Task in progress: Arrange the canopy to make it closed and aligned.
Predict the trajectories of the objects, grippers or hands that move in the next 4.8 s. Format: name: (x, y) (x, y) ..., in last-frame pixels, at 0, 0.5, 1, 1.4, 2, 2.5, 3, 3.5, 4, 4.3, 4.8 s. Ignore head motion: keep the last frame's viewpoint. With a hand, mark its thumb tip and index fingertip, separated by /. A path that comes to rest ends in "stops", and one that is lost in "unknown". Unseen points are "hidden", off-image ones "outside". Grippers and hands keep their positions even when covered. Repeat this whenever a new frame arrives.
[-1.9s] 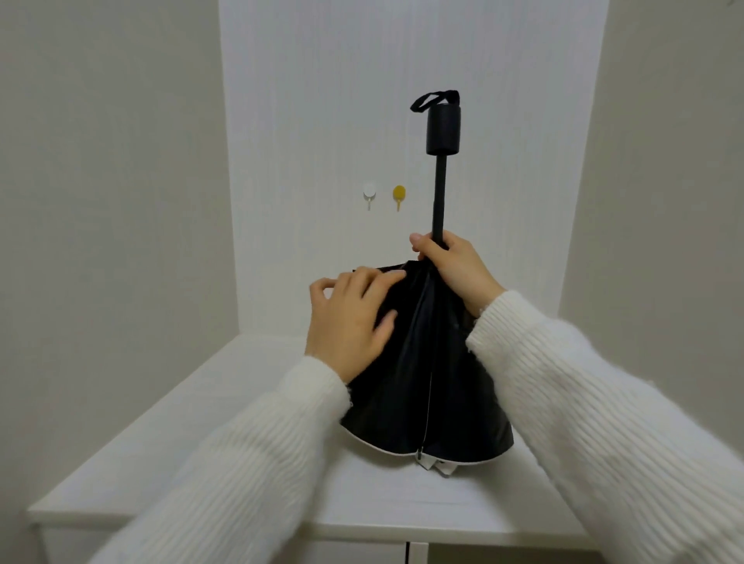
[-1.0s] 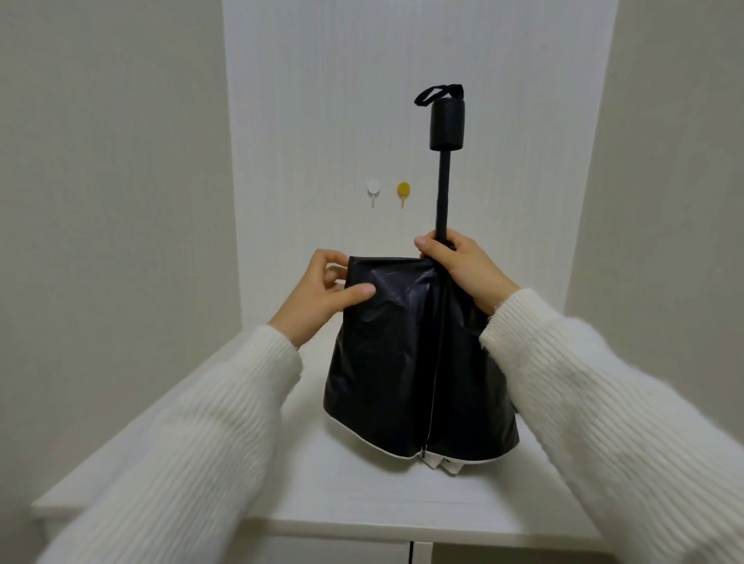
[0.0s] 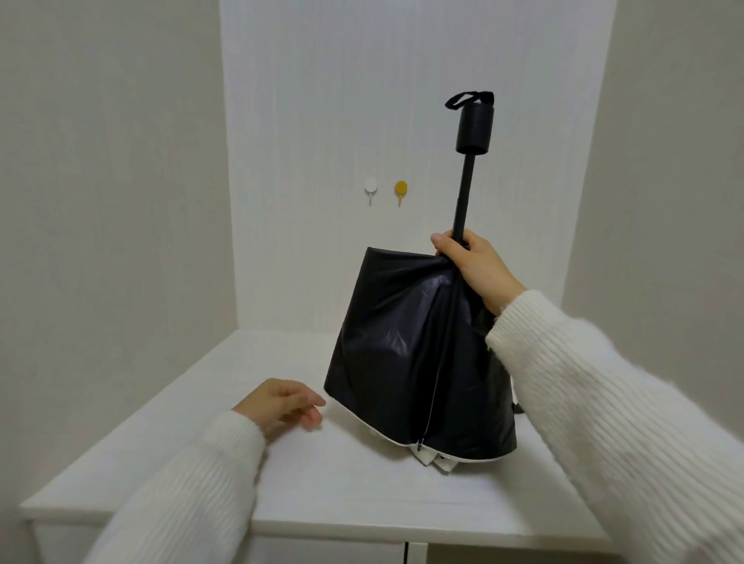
black folding umbrella: (432, 347) (429, 347) (427, 346) (440, 351) (424, 356) (432, 358) (423, 358) (431, 359) (428, 360) (423, 359) (431, 355)
left hand: (313, 399)/(322, 406) (319, 367)/(314, 377) (361, 275)/(340, 250) (417, 283)/(420, 264) (391, 252)/(397, 250) (378, 298)/(380, 284) (357, 277)/(343, 268) (395, 270)/(428, 252) (388, 288)/(417, 292) (371, 272)/(358, 272) (456, 368)/(467, 282)
right hand: (432, 233)/(434, 245) (423, 231)/(423, 246) (430, 232)/(419, 252) (415, 232)/(405, 235) (407, 244)/(400, 242) (424, 232)/(423, 240) (425, 246)/(419, 239) (417, 240)/(418, 242) (411, 245)/(414, 242) (411, 250)/(412, 244) (412, 234)/(419, 239)

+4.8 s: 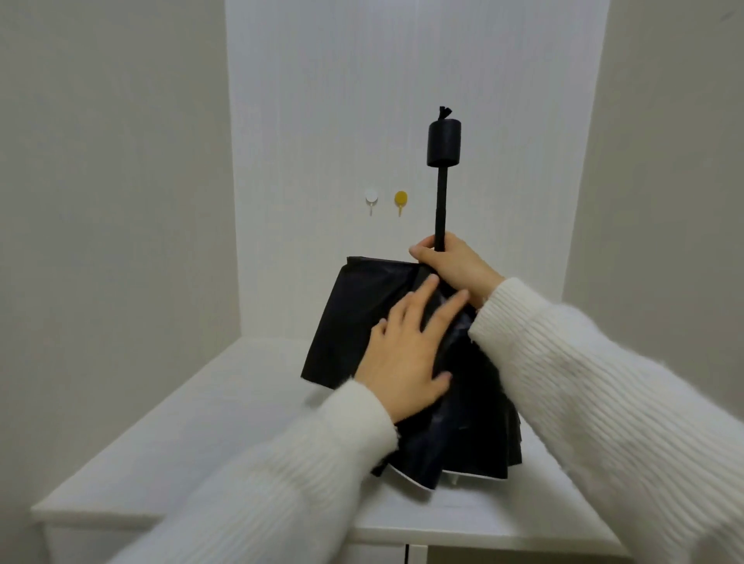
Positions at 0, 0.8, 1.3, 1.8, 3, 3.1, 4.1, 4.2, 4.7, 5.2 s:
black folding umbrella: (430, 361) (419, 364) (428, 375) (436, 370) (406, 362) (408, 360) (410, 360) (411, 360) (407, 361) (401, 363)
left hand: (454, 374)/(463, 290) (356, 216)/(371, 229) (471, 263)/(440, 246) (465, 274)/(457, 275) (421, 269)/(419, 270) (423, 266)/(419, 267) (415, 255)/(405, 268) (417, 255)/(407, 268) (420, 253)/(411, 266) (421, 263)/(418, 268)
right hand: (411, 244)/(417, 248) (410, 252)/(412, 261) (407, 284)/(409, 242) (472, 254)/(472, 234) (448, 309)/(447, 300) (462, 299)/(468, 304) (440, 163)/(434, 150) (430, 140)/(433, 122) (377, 191)/(377, 184) (389, 216)/(379, 213)

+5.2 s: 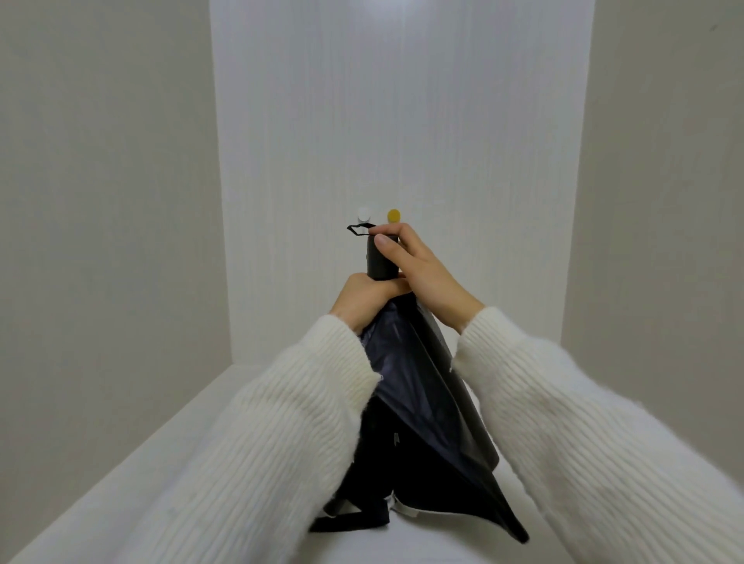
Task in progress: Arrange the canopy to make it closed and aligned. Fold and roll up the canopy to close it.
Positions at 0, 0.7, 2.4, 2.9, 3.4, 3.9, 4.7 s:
black folding umbrella: (398, 398) (387, 401) (447, 413) (436, 391) (372, 345) (375, 352) (437, 333)
left hand: (416, 287)/(412, 292) (412, 299)/(410, 281) (450, 215)/(464, 241) (270, 281)/(291, 292) (314, 348)/(336, 345) (319, 328)/(336, 343) (387, 359)/(387, 349)
right hand: (379, 239)/(369, 235) (376, 248)/(368, 246) (423, 271)/(437, 245) (472, 260)/(487, 256) (450, 341)/(467, 335) (434, 420)/(444, 417) (430, 407)/(440, 413)

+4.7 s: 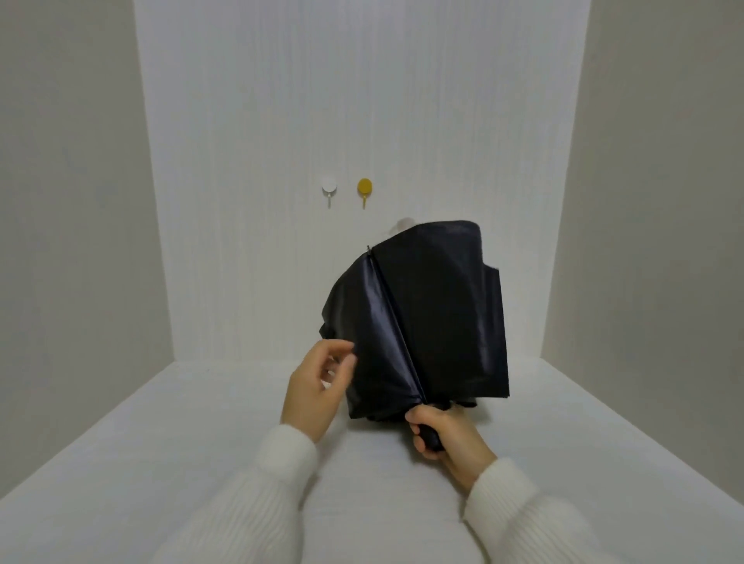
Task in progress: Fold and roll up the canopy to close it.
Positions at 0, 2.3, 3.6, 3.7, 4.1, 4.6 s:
black folding umbrella: (414, 326) (418, 323) (408, 332) (399, 335) (380, 344) (413, 343)
left hand: (353, 359)/(353, 347) (396, 350)/(409, 344) (355, 396)/(367, 397) (305, 368)/(317, 361) (287, 328)/(315, 344) (266, 347)/(271, 357)
right hand: (406, 415)/(417, 423) (430, 392)/(426, 390) (434, 427)/(443, 427) (436, 431)/(443, 427) (434, 439)/(446, 432) (441, 431)/(446, 425)

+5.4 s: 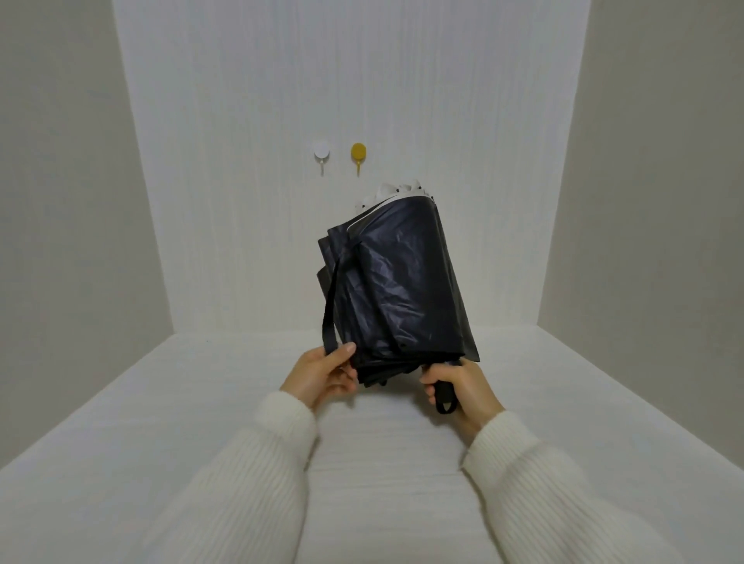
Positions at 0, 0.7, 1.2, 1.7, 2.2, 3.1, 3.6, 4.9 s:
black folding umbrella: (400, 293) (409, 299) (421, 303) (406, 301) (351, 323) (335, 310) (356, 316) (404, 241)
left hand: (353, 346)/(356, 357) (373, 346)/(369, 339) (363, 360)/(370, 358) (388, 289)/(403, 281) (378, 332)/(396, 279) (368, 300)/(361, 284) (293, 317)/(334, 255) (294, 248)/(312, 238)
right hand: (419, 381)/(424, 372) (414, 380)/(417, 369) (420, 381)/(425, 370) (442, 380)/(448, 374) (440, 370)/(437, 354) (400, 322)/(403, 295) (426, 323)/(439, 311) (469, 258)/(406, 222)

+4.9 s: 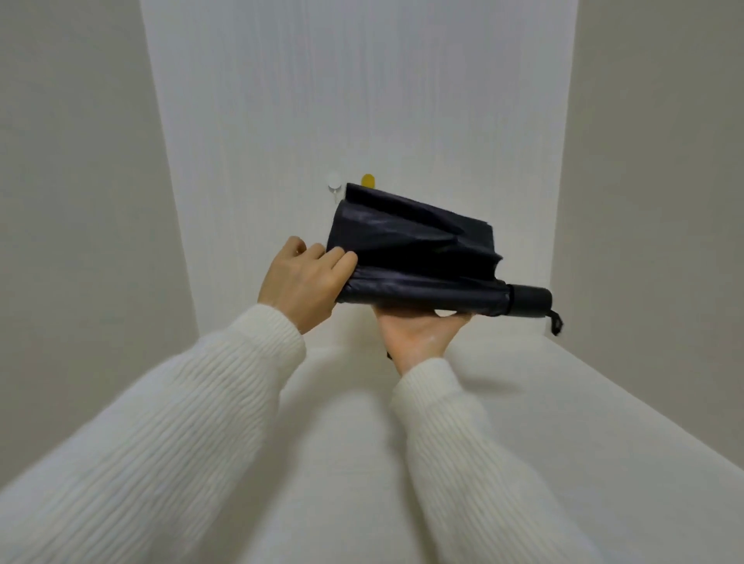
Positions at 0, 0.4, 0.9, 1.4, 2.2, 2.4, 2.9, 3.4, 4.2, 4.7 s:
black folding umbrella: (414, 265) (392, 367) (382, 378) (381, 396) (382, 401) (382, 406) stops
left hand: (317, 275)/(333, 266) (315, 422)/(324, 391) (316, 404)/(319, 392) (313, 415)/(320, 395) (320, 424)/(329, 394) (332, 460)/(332, 411) (335, 362)/(327, 374) (351, 419)/(344, 411) (314, 380)/(307, 408) (310, 390)/(304, 410)
right hand: (472, 279)/(415, 248) (429, 373)/(423, 365) (446, 391)/(444, 388) (432, 412)/(419, 382) (394, 424)/(400, 395) (395, 434)/(399, 400) (416, 392)/(414, 373) (415, 391)/(412, 386) (433, 381)/(442, 398) (438, 378)/(448, 393)

